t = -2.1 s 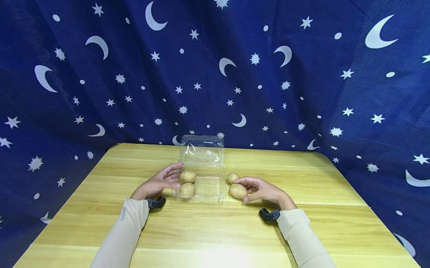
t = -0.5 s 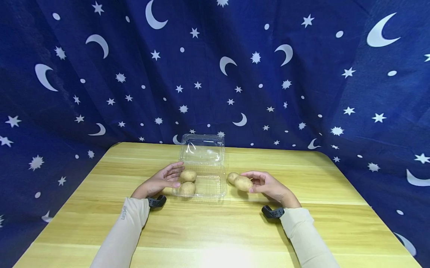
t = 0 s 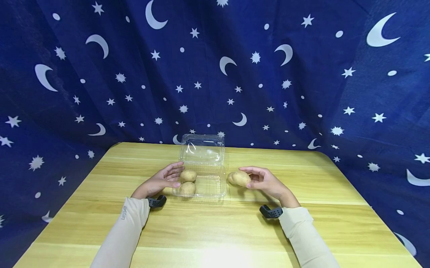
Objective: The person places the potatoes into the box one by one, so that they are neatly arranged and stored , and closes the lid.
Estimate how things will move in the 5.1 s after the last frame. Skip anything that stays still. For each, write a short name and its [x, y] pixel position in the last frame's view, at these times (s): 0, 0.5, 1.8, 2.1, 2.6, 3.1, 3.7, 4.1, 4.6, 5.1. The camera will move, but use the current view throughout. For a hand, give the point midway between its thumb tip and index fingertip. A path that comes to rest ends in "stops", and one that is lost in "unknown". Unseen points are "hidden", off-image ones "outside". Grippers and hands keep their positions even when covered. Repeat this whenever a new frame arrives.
large oval potato: [241, 179] [236, 179] [221, 178] [218, 178] [212, 180] [208, 184] [204, 187] stops
right hand: [249, 179] [243, 180] [228, 179] [224, 179] [218, 180] [214, 184] [211, 188] stops

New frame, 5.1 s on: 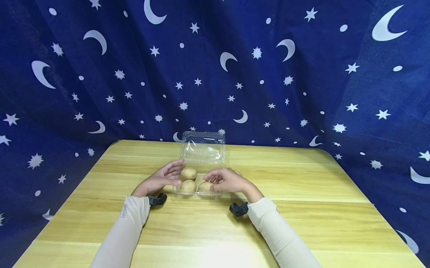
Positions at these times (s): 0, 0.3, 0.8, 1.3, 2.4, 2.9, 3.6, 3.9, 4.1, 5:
right hand: [211, 187] [212, 184] [213, 182] [217, 181] [237, 167] [242, 168] [241, 177] [241, 177] [241, 176] [238, 169]

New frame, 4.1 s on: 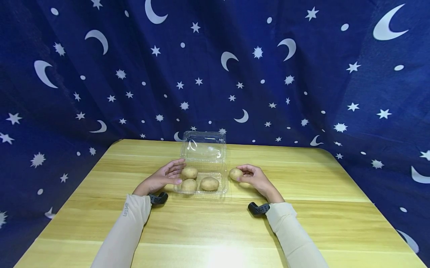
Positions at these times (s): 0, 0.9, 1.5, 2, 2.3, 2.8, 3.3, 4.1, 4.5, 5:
small potato: [236, 174] [232, 168] [226, 166] [221, 166] [218, 167] [214, 169] [213, 173] [217, 175] stops
right hand: [242, 176] [239, 168] [232, 167] [227, 167] [223, 167] [218, 170] [218, 172] [222, 169] [230, 164] [234, 164]

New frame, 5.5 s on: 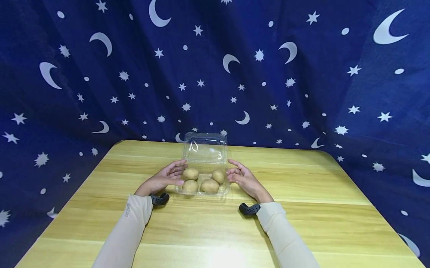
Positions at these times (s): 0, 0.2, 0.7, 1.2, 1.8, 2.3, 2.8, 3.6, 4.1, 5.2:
clear plastic box with hinged lid: [204, 167] [204, 167] [204, 167] [204, 165] [204, 164] [204, 165] [203, 167] [203, 175] [202, 177] [203, 179]
left hand: [188, 172] [188, 172] [188, 172] [188, 172] [188, 172] [188, 172] [184, 167] [179, 158] [181, 161] [185, 173]

